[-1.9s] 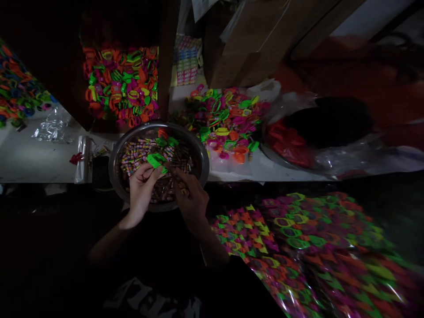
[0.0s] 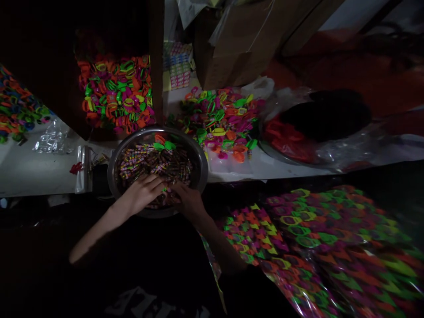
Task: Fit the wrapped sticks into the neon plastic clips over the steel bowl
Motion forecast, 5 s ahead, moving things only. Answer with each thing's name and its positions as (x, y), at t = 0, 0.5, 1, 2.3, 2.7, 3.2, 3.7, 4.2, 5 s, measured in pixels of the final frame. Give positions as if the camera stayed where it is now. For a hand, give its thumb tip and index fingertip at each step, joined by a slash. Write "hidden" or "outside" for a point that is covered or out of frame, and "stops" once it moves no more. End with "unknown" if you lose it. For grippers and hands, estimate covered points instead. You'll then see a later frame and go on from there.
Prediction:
green plastic clip: (158, 146) (158, 146) (158, 146) (167, 180) (166, 182) (167, 183) (169, 185) (170, 188) hidden
left hand: (159, 191)/(167, 187) (166, 195)/(167, 192) (154, 151)/(155, 145) (171, 187)/(169, 177) (170, 190)/(168, 181) (170, 190)/(169, 182) (171, 190)/(171, 183) (175, 194)/(174, 189) (162, 149)/(158, 146)
right hand: (170, 195)/(166, 190) (179, 197)/(169, 189) (220, 157)/(222, 166) (181, 186)/(174, 181) (181, 189)/(173, 182) (181, 189)/(174, 183) (180, 190)/(174, 184) (180, 190)/(176, 187) (201, 175)/(199, 166)

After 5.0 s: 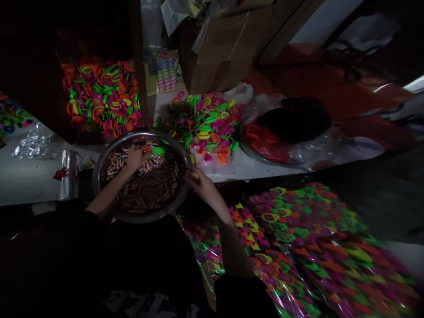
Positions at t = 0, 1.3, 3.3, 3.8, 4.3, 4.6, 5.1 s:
orange plastic clip: (146, 150) (155, 191) hidden hidden hidden hidden hidden
green plastic clip: (158, 151) (158, 151) (158, 151) (159, 150) (150, 168) (143, 175) (142, 181)
striped wrapped stick: hidden hidden hidden hidden hidden (164, 168) (154, 181)
left hand: (150, 153)/(147, 151) (158, 195)/(159, 188) (157, 154)/(158, 148) (158, 154)/(156, 152) (156, 173)/(149, 169) (153, 183)/(144, 174) (148, 188)/(145, 178)
right hand: (186, 179)/(185, 170) (169, 196)/(161, 190) (182, 168)/(176, 165) (173, 166)/(170, 163) (175, 171)/(174, 172) (166, 175)/(163, 172) (159, 187)/(152, 182)

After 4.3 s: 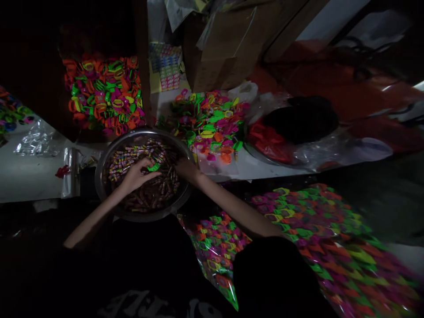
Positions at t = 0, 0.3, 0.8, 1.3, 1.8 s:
green plastic clip: (153, 167) (147, 174) (146, 180) (145, 183) (146, 189)
striped wrapped stick: hidden (167, 166) (158, 180) (157, 183) (157, 187)
left hand: (159, 172)/(152, 168) (156, 182)/(147, 173) (152, 187)/(148, 177) (151, 189)/(148, 180) (150, 193)/(150, 189)
right hand: (177, 170)/(176, 171) (169, 174)/(166, 171) (162, 186)/(156, 181) (163, 190)/(154, 186) (160, 192)/(154, 188)

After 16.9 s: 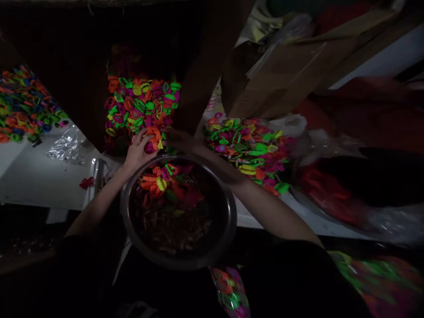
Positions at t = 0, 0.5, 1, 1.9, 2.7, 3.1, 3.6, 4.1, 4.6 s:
handful of neon clips: (156, 140) (174, 188) stops
magenta plastic clip: hidden hidden hidden hidden hidden (161, 213) (157, 212) (166, 214) (177, 230)
small bunch of wrapped sticks: hidden hidden hidden hidden (187, 222) (181, 217) (183, 218) (182, 222) (192, 229)
left hand: (156, 150)/(154, 138) (175, 185)/(178, 178) (154, 208)/(157, 204) (151, 205)/(153, 204) (171, 231)/(171, 224) (165, 212)/(164, 211) (156, 211)/(151, 212) (159, 216)/(158, 204) (178, 241)/(175, 224)
right hand: (161, 143)/(155, 131) (198, 184)/(191, 175) (171, 238)/(172, 235) (166, 231)/(165, 225) (183, 228)/(174, 218) (172, 222)/(172, 218) (178, 222)/(182, 224) (170, 229)/(170, 211) (182, 236)/(174, 223)

